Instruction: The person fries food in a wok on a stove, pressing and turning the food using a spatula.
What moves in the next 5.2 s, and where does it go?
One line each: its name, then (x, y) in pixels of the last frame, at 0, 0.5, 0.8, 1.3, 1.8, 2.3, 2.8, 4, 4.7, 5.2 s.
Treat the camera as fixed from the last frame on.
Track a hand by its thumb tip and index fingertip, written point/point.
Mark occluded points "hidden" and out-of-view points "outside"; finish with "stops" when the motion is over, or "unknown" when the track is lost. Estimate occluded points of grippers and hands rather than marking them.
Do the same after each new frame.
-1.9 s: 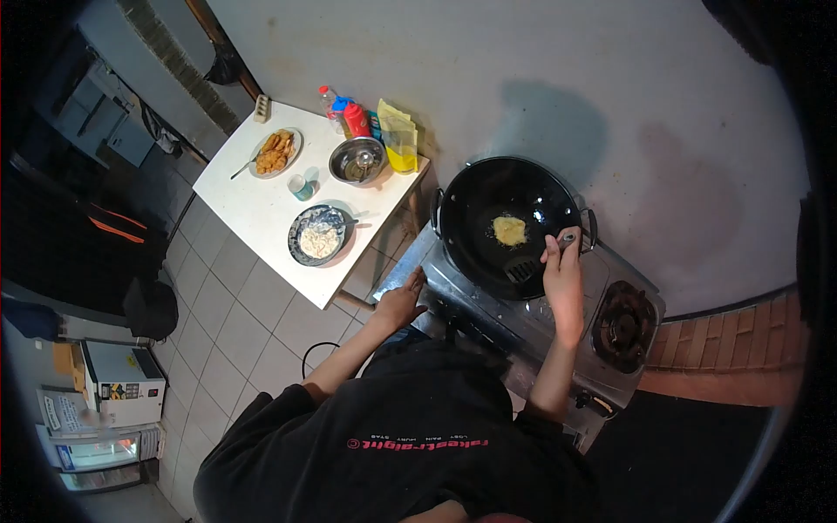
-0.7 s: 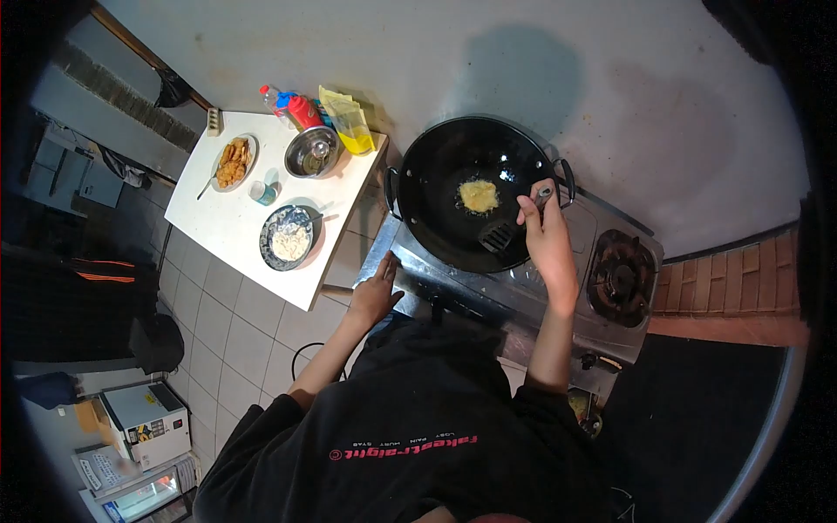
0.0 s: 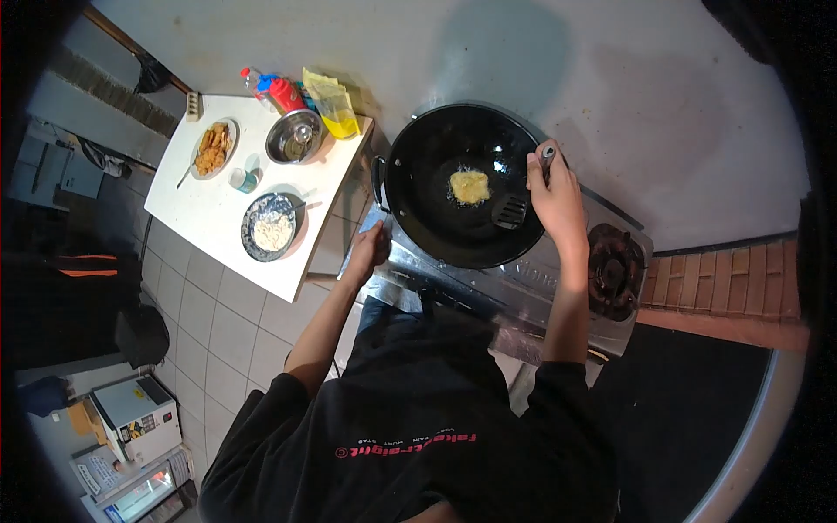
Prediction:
slotted metal spatula: (522, 195) (518, 180) (502, 186) (502, 190) (496, 187) (500, 199) (491, 192) (502, 198) (466, 200) (526, 189)
yellow battered fritter: (469, 186) (469, 186) (469, 186) (469, 186) (461, 180) (445, 174) (437, 185) (457, 185) (429, 200) (458, 188)
right hand: (531, 157)/(540, 159) (520, 144)/(534, 148) (507, 158)/(519, 161) (505, 159)/(518, 163) (504, 151)/(515, 157) (530, 189)/(527, 192) (534, 176)/(527, 182) (524, 188)/(526, 195) (487, 205)/(491, 199) (537, 180)/(546, 185)

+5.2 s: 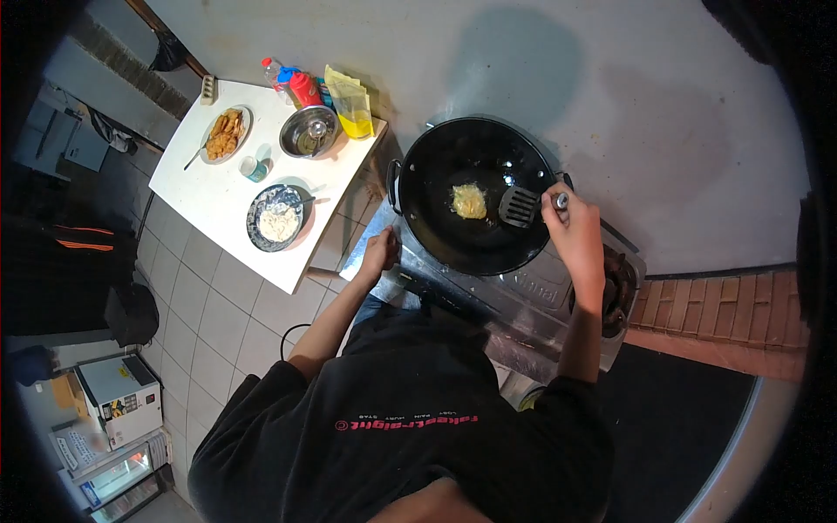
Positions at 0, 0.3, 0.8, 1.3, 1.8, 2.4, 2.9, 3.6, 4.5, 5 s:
slotted metal spatula: (534, 205) (518, 206) (523, 204) (526, 201) (518, 210) (511, 214) (524, 211) (504, 214) stops
right hand: (545, 197)/(553, 203) (533, 196)/(541, 200) (539, 187)/(546, 195) (542, 183)/(550, 197) (525, 192)/(538, 200) (520, 191)/(534, 205) (544, 203)/(551, 216) (527, 217)/(523, 225) (513, 212)/(511, 233) (514, 212)/(510, 234)

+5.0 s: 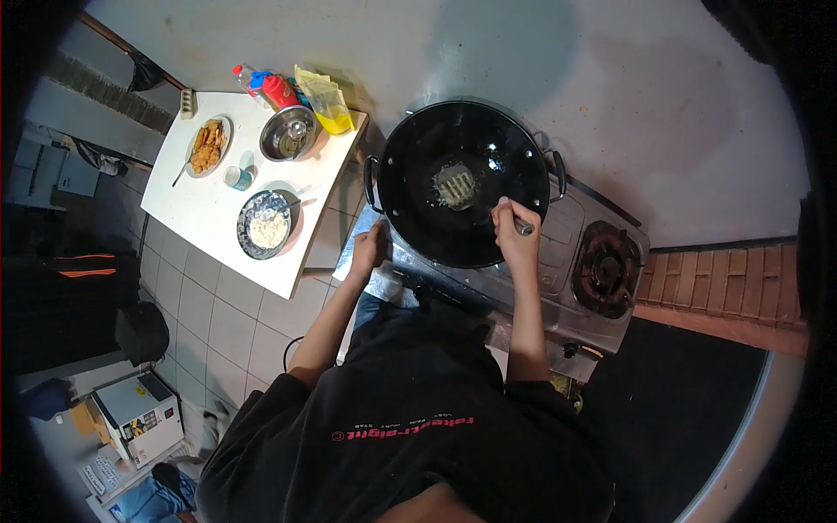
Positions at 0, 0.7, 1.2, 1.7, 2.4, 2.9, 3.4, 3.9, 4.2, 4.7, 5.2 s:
slotted metal spatula: (484, 203) (484, 205) (487, 205) (491, 204) (514, 203) (499, 205) (490, 206) (504, 198) (493, 198) (497, 199) (518, 182)
right hand: (500, 199)/(498, 223) (498, 200)/(491, 221) (503, 196)/(499, 224) (508, 188)/(505, 217) (520, 206)/(523, 217) (500, 213)/(506, 228) (493, 215)/(495, 228) (504, 209)/(509, 226) (497, 206)/(502, 224) (501, 208)/(507, 226) (513, 153)/(532, 175)

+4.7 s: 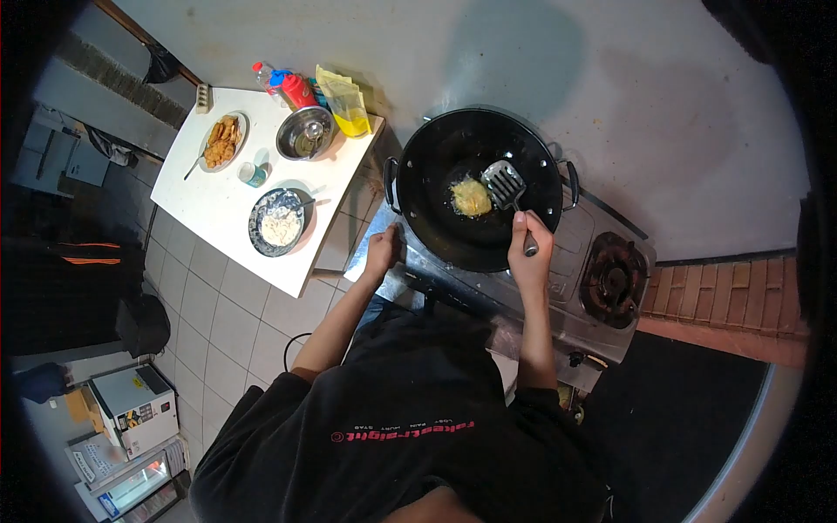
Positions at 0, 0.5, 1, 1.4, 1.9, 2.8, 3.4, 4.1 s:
slotted metal spatula: (514, 204) (534, 189) (527, 193) (525, 190) (527, 193) (529, 191) (532, 199) (521, 231)
right hand: (518, 212)/(523, 231) (530, 160)/(548, 183) (527, 154)/(549, 181) (529, 152)/(552, 180) (528, 160)/(548, 187) (531, 158)/(550, 185) (538, 169)/(553, 195) (523, 204)/(533, 234)

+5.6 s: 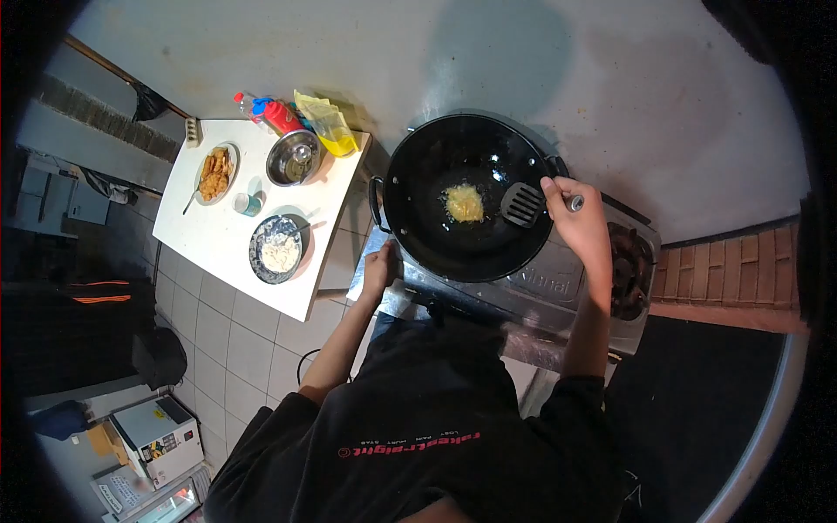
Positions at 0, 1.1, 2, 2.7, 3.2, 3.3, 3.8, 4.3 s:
slotted metal spatula: (541, 207) (521, 213) (516, 209) (489, 219) (504, 218) (511, 221) (507, 219) (503, 211)
left hand: (387, 237)/(387, 262) (387, 239)/(386, 263) (377, 233)/(372, 238) (381, 236)/(383, 224) stops
right hand: (544, 181)/(559, 204) (527, 184)/(539, 205) (519, 171)/(532, 193) (497, 176)/(507, 192) (512, 175)/(522, 202) stops

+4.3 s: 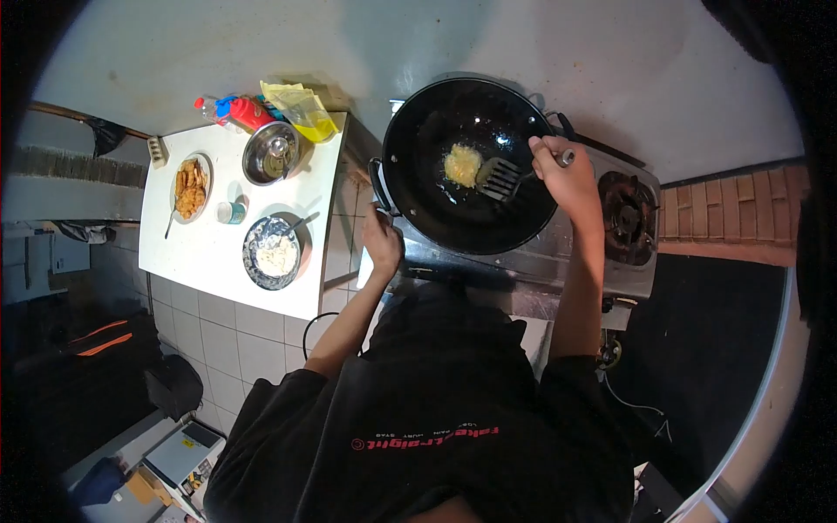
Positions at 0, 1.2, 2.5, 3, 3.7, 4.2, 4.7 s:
right hand: (531, 142)/(546, 167) (532, 141)/(548, 164) (534, 145)/(547, 168) (525, 139)/(533, 164) (526, 140)/(534, 163) (527, 134)/(531, 158) (533, 141)/(540, 163)

